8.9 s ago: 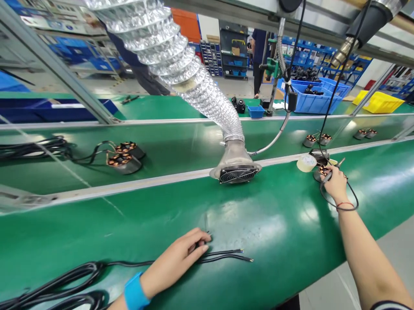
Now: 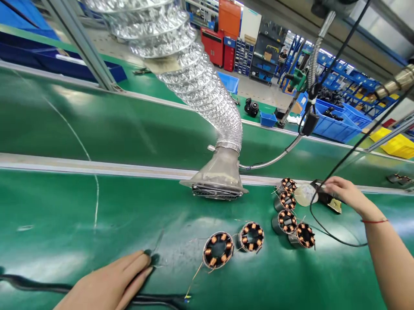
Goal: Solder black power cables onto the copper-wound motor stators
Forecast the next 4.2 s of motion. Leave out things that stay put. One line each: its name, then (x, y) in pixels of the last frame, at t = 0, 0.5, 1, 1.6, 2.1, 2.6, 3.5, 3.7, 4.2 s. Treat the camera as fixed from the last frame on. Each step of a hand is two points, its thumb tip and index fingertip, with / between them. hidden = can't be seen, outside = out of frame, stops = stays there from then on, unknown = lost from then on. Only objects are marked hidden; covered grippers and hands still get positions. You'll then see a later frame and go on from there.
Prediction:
soldering iron: (322, 188) (327, 217) (336, 272) (235, 253) (248, 260) (261, 242) (238, 257) (243, 270) (224, 300)
black power cable: (39, 287) (39, 287) (39, 287) (39, 287) (39, 287) outside outside outside outside
copper-wound motor stator: (218, 250) (218, 250) (218, 250) (223, 250) (222, 255) (222, 253) (221, 256) (219, 264) (218, 262)
copper-wound motor stator: (251, 237) (251, 237) (251, 237) (251, 237) (247, 246) (256, 234) (269, 234) stops
thin silver solder wire: (94, 172) (94, 172) (120, 195) (133, 168) (100, 178) (105, 190) (120, 179) (129, 177) (105, 185)

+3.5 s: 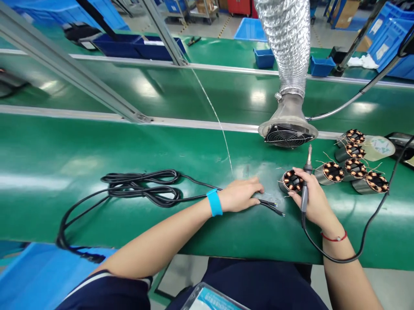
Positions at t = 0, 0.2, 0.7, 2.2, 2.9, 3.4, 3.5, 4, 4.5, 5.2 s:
soldering iron: (306, 183) (314, 189) (314, 193) (325, 202) (313, 215) (311, 213) (312, 212) (312, 212) (301, 192) (303, 190)
black power cable: (144, 187) (145, 189) (150, 193) stops
thin silver solder wire: (219, 122) (223, 121) (215, 123) (208, 126) (211, 125) (212, 127) (212, 127) (212, 126) (209, 121) (218, 121)
left hand: (260, 201)/(265, 196) (261, 203)/(261, 203) (270, 197)/(266, 196) (272, 175)/(270, 180) (271, 174)/(271, 179) (271, 173)/(271, 178) (271, 173)/(271, 178) (272, 174)/(271, 178) (272, 178)/(269, 181) (273, 183)/(275, 188)
right hand: (291, 191)/(294, 173) (301, 196)/(303, 174) (290, 192)/(303, 175) (310, 193)/(312, 179) (303, 206)/(297, 198) (304, 204)/(298, 198) (306, 206)/(300, 198) (305, 205)/(301, 196) (285, 186)/(291, 167) (282, 185)/(294, 164)

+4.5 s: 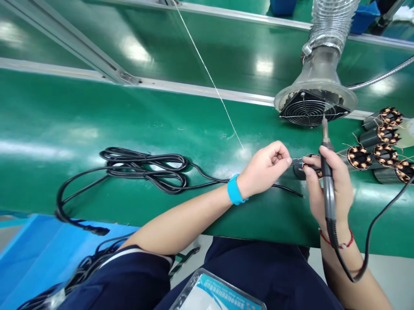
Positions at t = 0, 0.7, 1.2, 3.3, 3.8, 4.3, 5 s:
soldering iron: (328, 179) (333, 178) (341, 186) (332, 230) hidden hidden (334, 219)
black power cable: (148, 168) (146, 169) (151, 168) (160, 169) stops
thin silver solder wire: (212, 82) (224, 82) (221, 83) (226, 95) stops
left hand: (289, 160)/(287, 164) (291, 166)/(292, 172) (288, 167)/(288, 172) stops
right hand: (306, 170)/(319, 148) (303, 170)/(326, 145) (321, 175)/(333, 155) (313, 220)/(312, 207) unknown

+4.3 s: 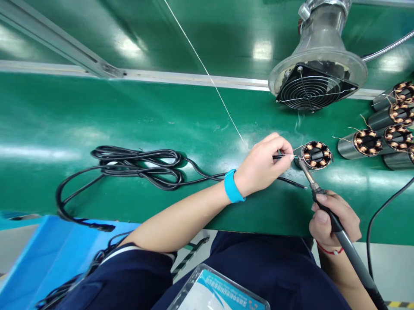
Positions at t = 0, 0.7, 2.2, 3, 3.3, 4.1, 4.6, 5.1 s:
soldering iron: hidden (338, 212) (332, 183) (340, 183) (362, 215) (349, 223) (352, 223) (354, 205)
thin silver solder wire: (208, 76) (208, 75) (222, 65) (201, 71) (201, 77) (208, 85) (211, 86) (214, 86)
left hand: (286, 155)/(288, 161) (287, 155)/(287, 161) (294, 164)/(299, 169) (288, 164)/(290, 169) stops

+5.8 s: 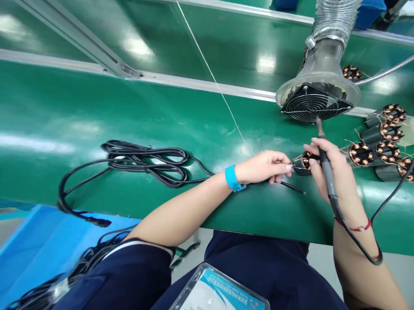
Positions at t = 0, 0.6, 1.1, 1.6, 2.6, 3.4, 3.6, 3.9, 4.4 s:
soldering iron: (327, 171) (332, 173) (324, 173) (320, 171) (335, 171) (350, 171) (355, 176) (397, 196) (404, 195)
black power cable: (148, 161) (150, 161) (151, 161) (149, 160) (156, 159) stops
copper-wound motor stator: (307, 163) (308, 171) (310, 171) (306, 169) (245, 99) stops
copper-wound motor stator: (391, 85) (391, 85) (391, 85) (391, 85) (256, 62) (253, 35) (252, 21) hidden (331, 156)
copper-wound motor stator: (350, 75) (350, 75) (350, 75) (350, 75) (350, 75) hidden hidden hidden (360, 164)
thin silver solder wire: (217, 84) (211, 83) (210, 82) (176, 48) stops
left hand: (293, 169)/(290, 168) (302, 164)/(294, 165) (303, 169)/(286, 171) (298, 162)/(295, 172) (260, 70)/(263, 57) unknown
right hand: (312, 161)/(311, 142) (316, 162)/(319, 144) (302, 174)/(313, 149) (303, 163)/(310, 148) (324, 161)/(328, 148) (339, 159)/(347, 146) (344, 161)/(356, 147) (374, 177)/(410, 165) (381, 176)/(411, 172)

